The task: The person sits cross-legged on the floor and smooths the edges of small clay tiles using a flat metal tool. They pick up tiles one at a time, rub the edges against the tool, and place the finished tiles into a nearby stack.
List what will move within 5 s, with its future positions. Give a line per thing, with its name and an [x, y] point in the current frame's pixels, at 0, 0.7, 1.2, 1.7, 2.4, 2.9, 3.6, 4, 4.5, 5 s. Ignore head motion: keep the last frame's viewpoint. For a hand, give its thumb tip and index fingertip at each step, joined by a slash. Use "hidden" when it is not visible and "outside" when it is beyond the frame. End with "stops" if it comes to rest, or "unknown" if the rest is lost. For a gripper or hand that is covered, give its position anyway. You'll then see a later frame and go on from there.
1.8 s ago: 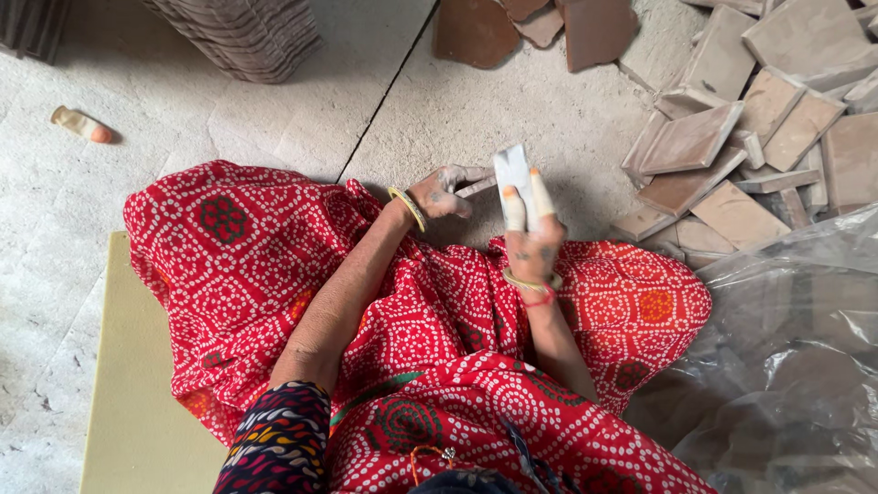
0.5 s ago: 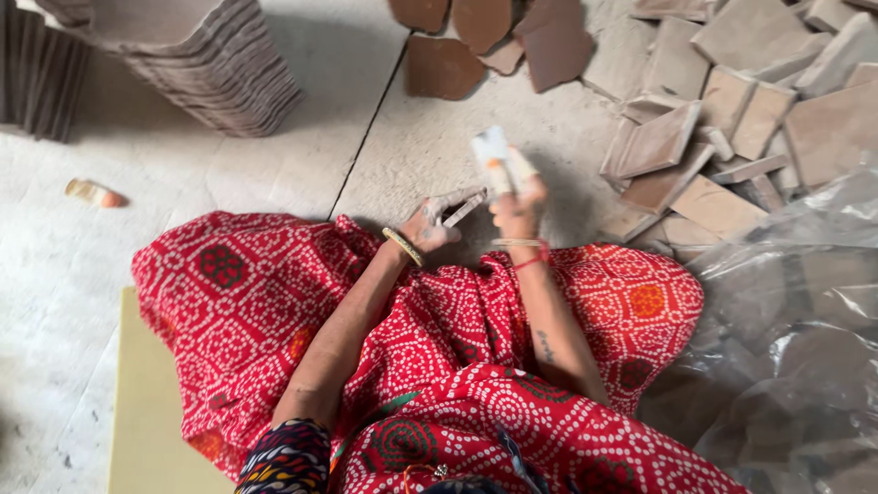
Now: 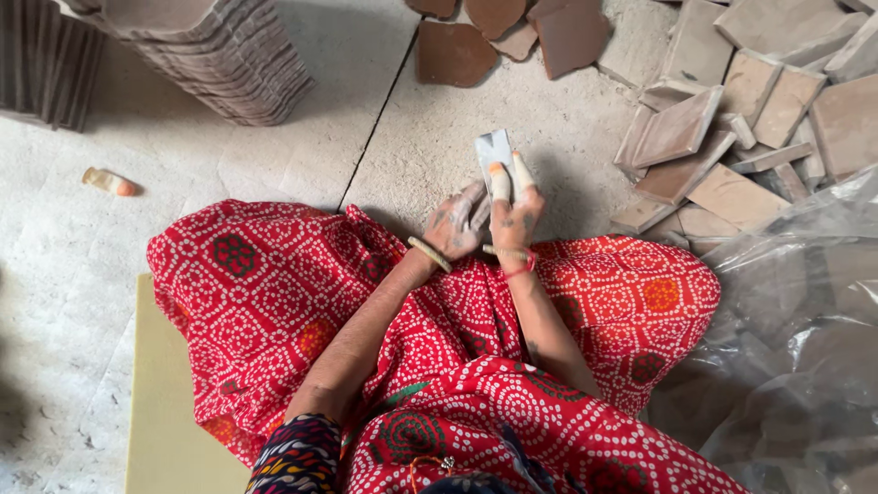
flat metal scraper: [497, 162] [460, 159] [453, 162] [456, 170] [439, 170] [449, 172] [455, 172] [457, 183] [462, 183] [486, 172]
shaped brown clay tile: [480, 211] [460, 206] [455, 205] [455, 210] [448, 206] [454, 209] [458, 203] [461, 219] [463, 224] [464, 226]
left hand: [483, 222]/[487, 180] [471, 215]/[468, 177] [468, 211]/[465, 189] [459, 229]/[457, 183] [477, 218]/[470, 196] [476, 223]/[470, 201] [469, 221]/[468, 191] [460, 240]/[458, 218] [457, 241]/[459, 219] [447, 238]/[469, 208]
right hand: [499, 173]/[506, 155] [469, 158]/[475, 144] [464, 174]/[468, 154] [470, 177]/[476, 175] [454, 179]/[456, 156] [464, 187]/[468, 156] [475, 175]/[474, 155] [470, 184]/[473, 173] [484, 188]/[489, 174] [483, 188]/[497, 171]

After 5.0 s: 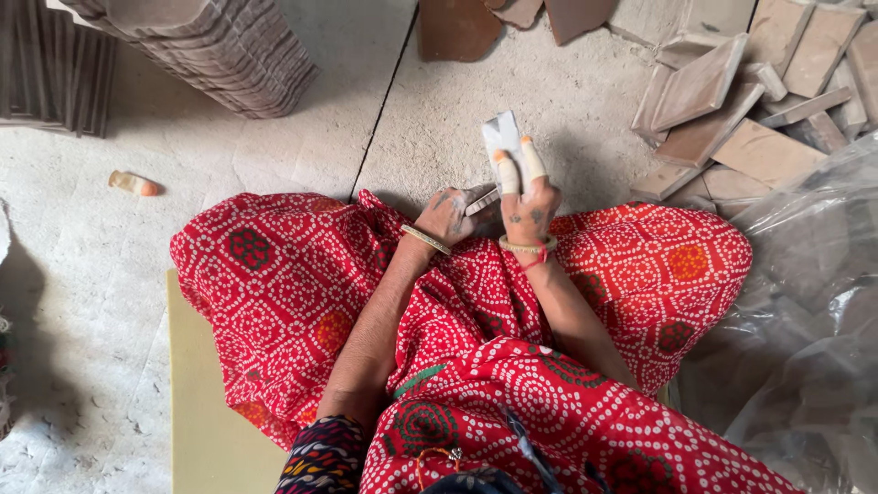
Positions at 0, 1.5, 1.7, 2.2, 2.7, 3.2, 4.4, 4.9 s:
flat metal scraper: [505, 143] [491, 136] [493, 143] [489, 140] [511, 161] [493, 145] [461, 151] [484, 147]
shaped brown clay tile: [484, 202] [466, 175] [463, 171] [464, 175] [468, 174] [468, 163] [449, 171] [470, 169]
left hand: [468, 216]/[488, 183] [448, 180]/[465, 172] [448, 179]/[464, 169] [450, 184]/[459, 179] [456, 186]/[474, 171] [461, 180]/[464, 172] [453, 183]/[460, 171] [461, 183]/[464, 166]
right hand: [503, 160]/[516, 141] [483, 153]/[490, 139] [483, 155]/[494, 140] [479, 169]/[495, 147] [509, 178]/[509, 165] [484, 158]/[492, 146] [463, 162]/[467, 154] [476, 163]/[485, 149]

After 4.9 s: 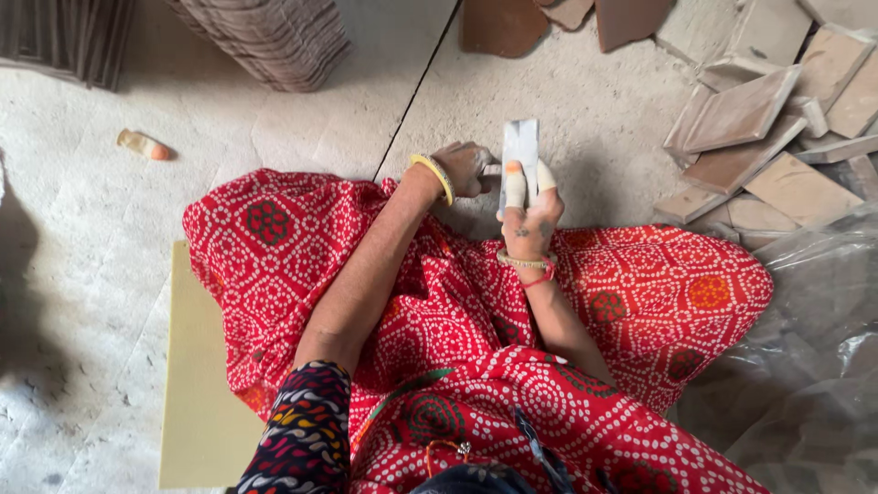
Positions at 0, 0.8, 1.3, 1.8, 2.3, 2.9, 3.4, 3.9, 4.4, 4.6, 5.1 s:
flat metal scraper: [520, 155] [506, 146] [501, 150] [506, 142] [527, 138] [525, 130] [525, 135] [522, 142] [500, 138] [516, 147] [524, 143]
shaped brown clay tile: [495, 173] [489, 166] [485, 188] [488, 193] [491, 190] [496, 195] [492, 199] [489, 211] [484, 200] [489, 206] [494, 204]
left hand: [485, 187]/[490, 169] [478, 189]/[483, 179] [498, 211]/[493, 187] [489, 208]/[487, 182] [487, 207]/[499, 178] [492, 216]/[495, 178] [490, 221]/[490, 184] [494, 242]/[497, 184] [494, 202]/[499, 192] [485, 224]/[496, 184] [496, 229]/[493, 183]
right hand: [510, 171]/[520, 157] [500, 165]/[511, 150] [498, 165]/[511, 150] [509, 163]/[516, 150] [523, 161]/[528, 151] [518, 153]/[530, 136] [521, 172]/[535, 148] [520, 165]/[531, 141] [503, 162]/[512, 143] [506, 178]/[519, 158] [520, 170]/[528, 151]

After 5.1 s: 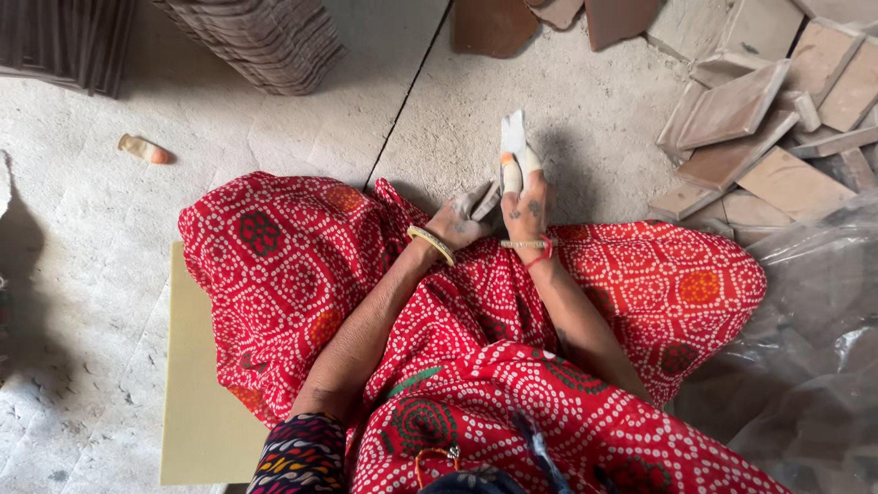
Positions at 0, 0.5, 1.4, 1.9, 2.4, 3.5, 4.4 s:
flat metal scraper: [514, 141] [509, 156] [532, 113] [501, 148] [500, 149] [500, 147] [510, 146]
left hand: [489, 227]/[486, 182] [500, 230]/[497, 177] [477, 216]/[483, 186] [467, 195]/[494, 182] [462, 197]/[487, 191] [481, 209]/[495, 174] [494, 228]/[497, 185]
right hand: [511, 167]/[518, 148] [509, 178]/[514, 159] [529, 149]/[542, 124] [499, 171]/[505, 152] [509, 183]/[508, 153] [501, 182]/[504, 158] [516, 167]/[522, 142]

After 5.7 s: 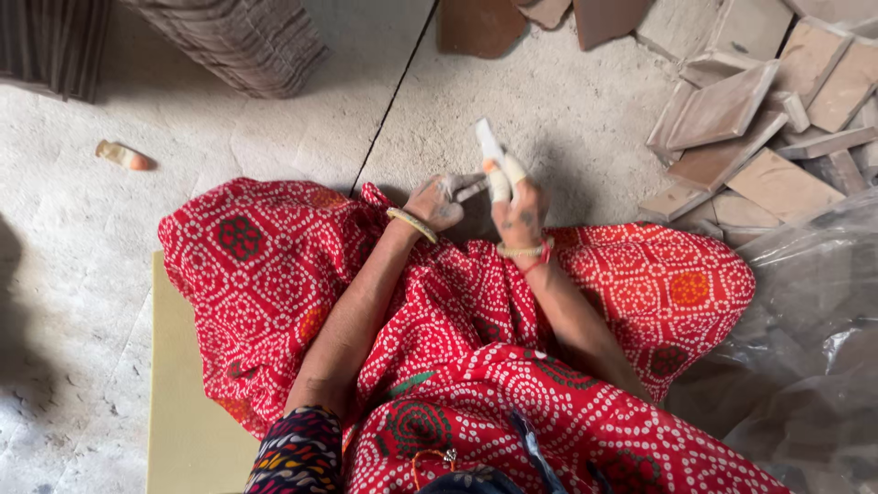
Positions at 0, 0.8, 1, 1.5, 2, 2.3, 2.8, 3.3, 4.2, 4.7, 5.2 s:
flat metal scraper: [492, 150] [495, 145] [498, 144] [510, 134] [498, 145] [545, 145] [519, 132] [502, 140] [463, 164] [446, 168] [426, 145]
shaped brown clay tile: [473, 191] [472, 180] [472, 179] [495, 183] [475, 186] [483, 191] [485, 198] [478, 191] [470, 187] [426, 164] [427, 167]
left hand: [453, 207]/[482, 180] [467, 188]/[477, 170] [471, 185]/[477, 171] [475, 185]/[491, 174] [467, 195]/[473, 180] [468, 193]/[468, 177] [470, 201]/[478, 187] [471, 201]/[479, 182] [482, 202]/[497, 168] [367, 125]/[431, 119] [361, 133]/[434, 126]
right hand: [500, 172]/[502, 152] [494, 176]/[498, 158] [497, 178]/[502, 155] [503, 161]/[507, 153] [505, 182]/[514, 156] [535, 178]/[541, 161] [519, 168]/[525, 147] [512, 169]/[520, 142] [500, 205]/[485, 175] [463, 202]/[456, 169] [421, 188]/[444, 139]

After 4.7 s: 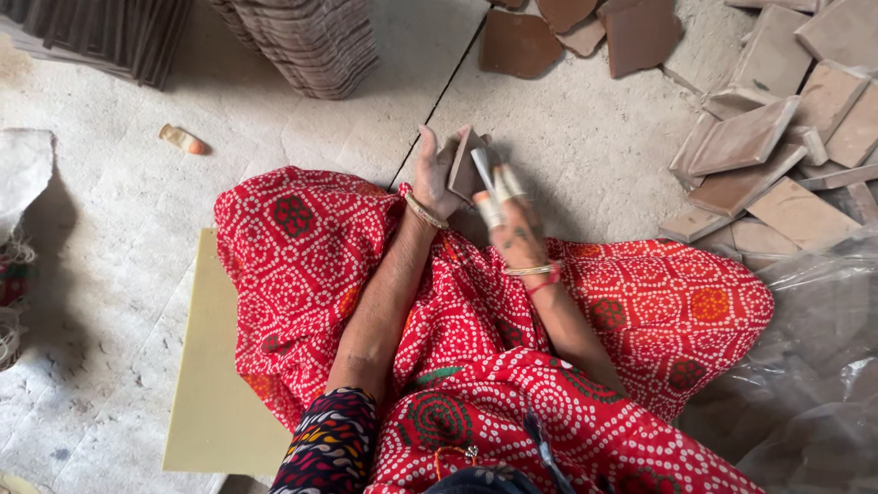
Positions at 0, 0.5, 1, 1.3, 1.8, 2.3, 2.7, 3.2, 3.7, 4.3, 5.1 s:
flat metal scraper: [484, 173] [469, 149] [460, 154] [473, 129] [428, 160] [452, 131] [461, 101] [432, 137] [443, 102] [435, 111] [438, 133]
shaped brown clay tile: [466, 167] [465, 171] [465, 162] [453, 159] [446, 142] [445, 141] [454, 154] [436, 126] [444, 132] [443, 124] [435, 115]
left hand: [418, 125]/[473, 127] [408, 135]/[475, 134] [401, 130]/[474, 119] [395, 131]/[463, 114] [401, 126]/[447, 99] [417, 130]/[453, 91] [414, 120]/[469, 110] [387, 116]/[437, 83] [401, 108]/[446, 82] [393, 107]/[439, 81] [395, 109]/[430, 75]
right hand: [497, 206]/[493, 175] [462, 188]/[485, 145] [449, 197]/[476, 142] [439, 181]/[445, 157] [428, 187]/[450, 128] [444, 165]/[470, 127] [439, 148]/[469, 97] [426, 167]/[458, 103] [416, 167]/[446, 105] [404, 160]/[439, 108] [435, 166]/[461, 101]

